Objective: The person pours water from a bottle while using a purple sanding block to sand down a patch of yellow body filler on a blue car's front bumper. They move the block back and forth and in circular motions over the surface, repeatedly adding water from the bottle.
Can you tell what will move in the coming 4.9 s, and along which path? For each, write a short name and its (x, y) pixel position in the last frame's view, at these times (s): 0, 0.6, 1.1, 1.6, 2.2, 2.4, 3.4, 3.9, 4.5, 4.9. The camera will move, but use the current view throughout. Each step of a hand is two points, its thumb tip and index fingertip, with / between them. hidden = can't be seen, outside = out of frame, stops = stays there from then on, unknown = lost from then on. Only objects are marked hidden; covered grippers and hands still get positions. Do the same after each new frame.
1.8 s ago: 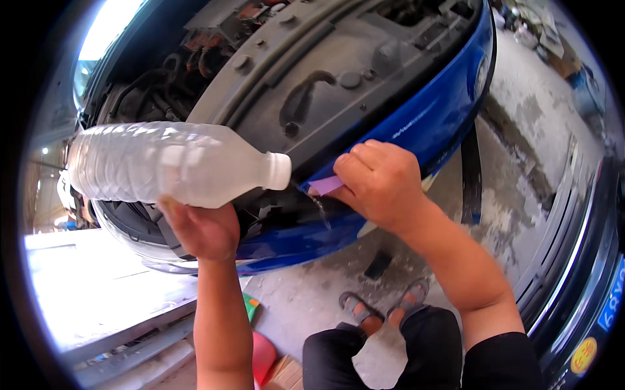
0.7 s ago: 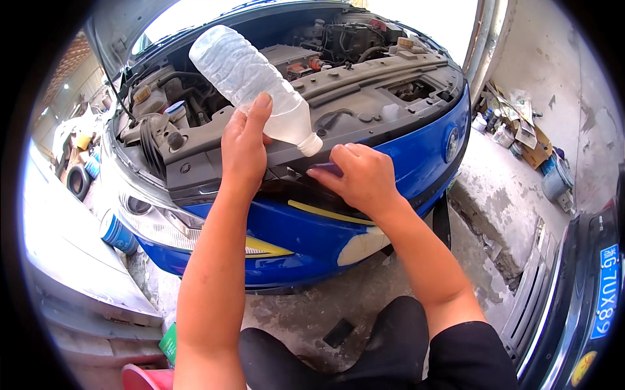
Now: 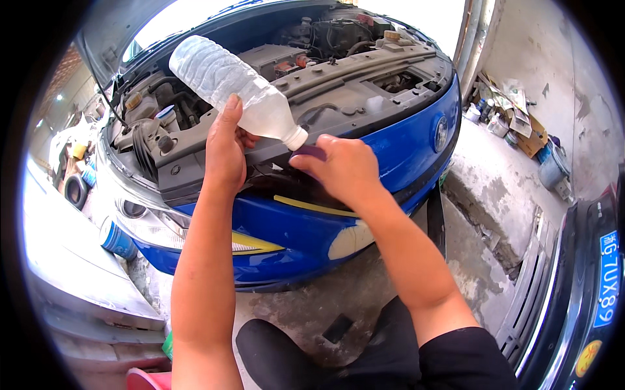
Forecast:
clear plastic water bottle: (237, 91) (244, 88) (245, 91) (240, 83) (240, 91) (239, 93) (254, 108) stops
purple sanding block: (311, 154) (317, 154) (345, 151) (350, 169) (366, 187) (389, 194) (381, 187) (386, 176) (368, 173) (364, 173)
left hand: (233, 98)/(256, 106) (238, 99)/(260, 102) (246, 103)/(265, 109) (242, 95)/(262, 103) (236, 96)/(258, 103) (237, 98)/(258, 105) (269, 129)/(266, 102) stops
right hand: (302, 158)/(329, 157) (315, 156)/(339, 157) (331, 161)/(356, 159) (334, 171)/(356, 170) (360, 185)/(377, 186) (386, 192)/(400, 191) (375, 181)/(405, 158) (369, 174)/(403, 150) (358, 172)/(390, 139) (350, 176)/(382, 138)

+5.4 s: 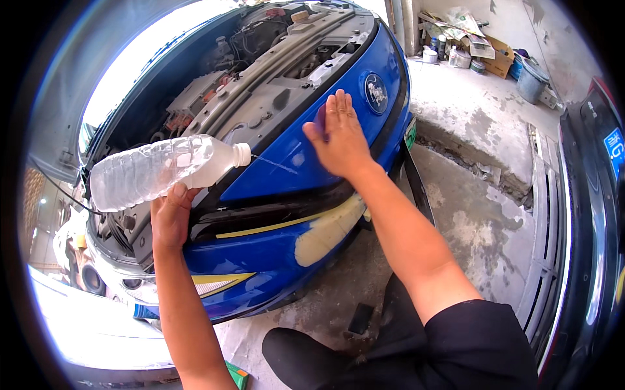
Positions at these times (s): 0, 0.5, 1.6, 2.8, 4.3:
purple sanding block: (322, 120) (263, 185) (328, 139) (275, 167) (296, 181)
right hand: (295, 140)/(323, 101) (260, 181)/(282, 131) (302, 164)/(320, 120) (268, 176)/(296, 131) (294, 171)/(327, 140)

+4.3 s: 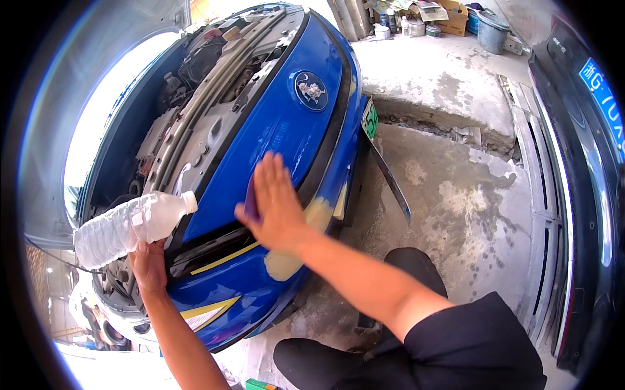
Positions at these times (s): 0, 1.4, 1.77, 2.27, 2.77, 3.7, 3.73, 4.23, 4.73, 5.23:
clear plastic water bottle: (134, 227) (133, 225) (133, 230) (145, 231) (134, 148) (212, 25) (214, 31) (206, 9) (215, 14) (237, 14)
purple sanding block: (252, 198) (259, 99) (257, 58) (259, 121) (252, 101) (292, 68) (309, 67) (268, 62) (294, 43) (306, 36)
left hand: (139, 240)/(139, 210) (139, 238)/(136, 211) (143, 245)/(138, 217) (154, 247)/(155, 217) (146, 148)/(149, 142) (246, 24)/(234, 35) (245, 30)/(233, 40) (237, 7)/(214, 23) (244, 20)/(226, 22) (262, 15)/(237, 23)
right hand: (247, 189)/(273, 147) (245, 107)/(276, 85) (245, 54)/(278, 57) (241, 107)/(279, 105) (240, 90)/(281, 92) (282, 60)/(316, 71) (289, 60)/(320, 75) (253, 64)/(295, 60) (285, 39)/(317, 43) (298, 35)/(322, 39)

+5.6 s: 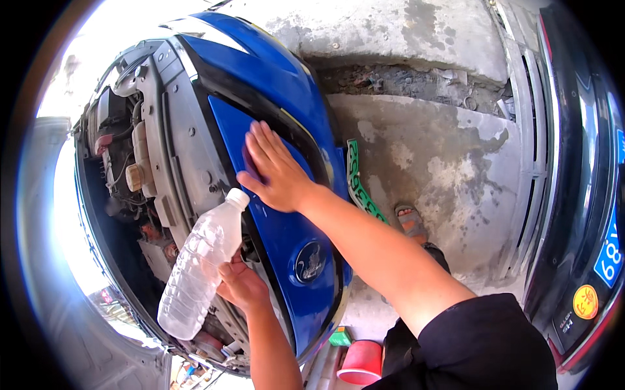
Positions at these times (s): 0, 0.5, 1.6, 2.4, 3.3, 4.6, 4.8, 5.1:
clear plastic water bottle: (202, 265) (207, 251) (211, 254) (298, 301) (328, 254) (373, 311) (368, 313) (375, 322)
purple sanding block: (251, 163) (287, 194) (252, 164) (331, 276) (340, 225) (376, 294) (372, 298) (380, 308)
left hand: (219, 265)/(203, 244) (210, 263)/(213, 232) (212, 270)/(213, 239) (288, 287)/(265, 272) (277, 178)/(246, 146) (325, 278)/(327, 252) (301, 198)/(287, 161) (325, 226)/(314, 193)
right hand: (249, 181)/(260, 135) (271, 203)/(275, 156) (247, 182)/(249, 133) (319, 280)/(313, 259) (324, 242)/(315, 208) (372, 306)/(365, 278) (368, 314)/(363, 277) (374, 324)/(369, 288)

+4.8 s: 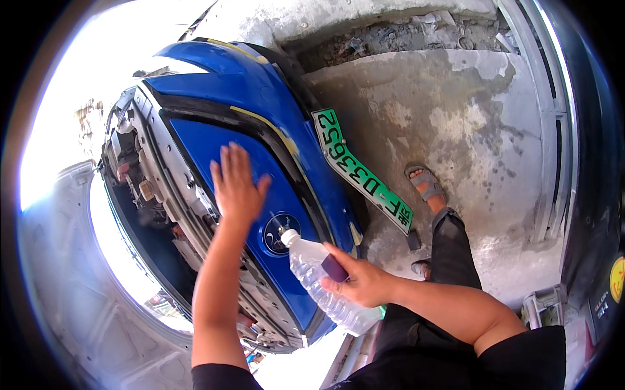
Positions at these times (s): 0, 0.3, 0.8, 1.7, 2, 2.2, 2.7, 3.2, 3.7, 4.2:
clear plastic water bottle: (330, 284) (343, 294) (352, 329) (351, 334) (353, 330) (351, 330) (357, 343) (373, 314) (379, 298) (388, 308)
purple sanding block: (335, 268) (349, 279) (357, 316) (358, 325) (360, 323) (358, 323) (362, 334) (380, 304) (384, 289) hidden
left hand: (268, 178)/(246, 150) (303, 200)/(283, 171) (320, 290)/(315, 273) (305, 274)/(286, 260) (295, 230)/(276, 208) (303, 229)/(297, 207) (316, 317)/(309, 302) (346, 254)/(333, 236) (338, 192)/(317, 171) (354, 286)/(346, 269)
right hand: (323, 285)/(330, 246) (335, 296)/(342, 258) (348, 329)/(346, 300) (348, 337)/(349, 306) (352, 334)/(354, 300) (350, 335)/(352, 302) (355, 344)/(355, 317) (372, 315)/(375, 284) (377, 301)/(380, 268) (383, 306)/(387, 281)

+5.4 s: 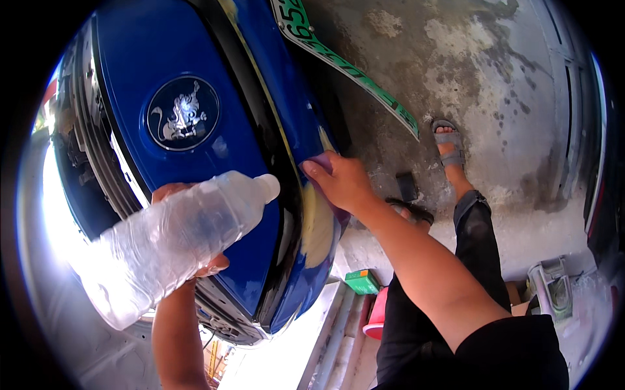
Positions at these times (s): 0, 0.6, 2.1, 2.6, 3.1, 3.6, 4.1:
clear plastic water bottle: (181, 244) (172, 248) (202, 257) (196, 253) (184, 244) (185, 243) (189, 240)
purple sanding block: (318, 166) (314, 180) (299, 139) (305, 151) (363, 155) (291, 143) (290, 94)
left hand: (221, 263)/(181, 188) (205, 277)/(175, 193) (241, 225)/(211, 183) (245, 233)/(209, 184) (238, 264)/(190, 181) (248, 254)/(201, 177) (245, 267)/(198, 179)
right hand: (311, 163)/(320, 164) (300, 163)/(315, 167) (285, 114)/(303, 124) (288, 131)/(304, 136) (355, 155)/(360, 143) (278, 145)/(300, 111) (278, 108)/(298, 87)

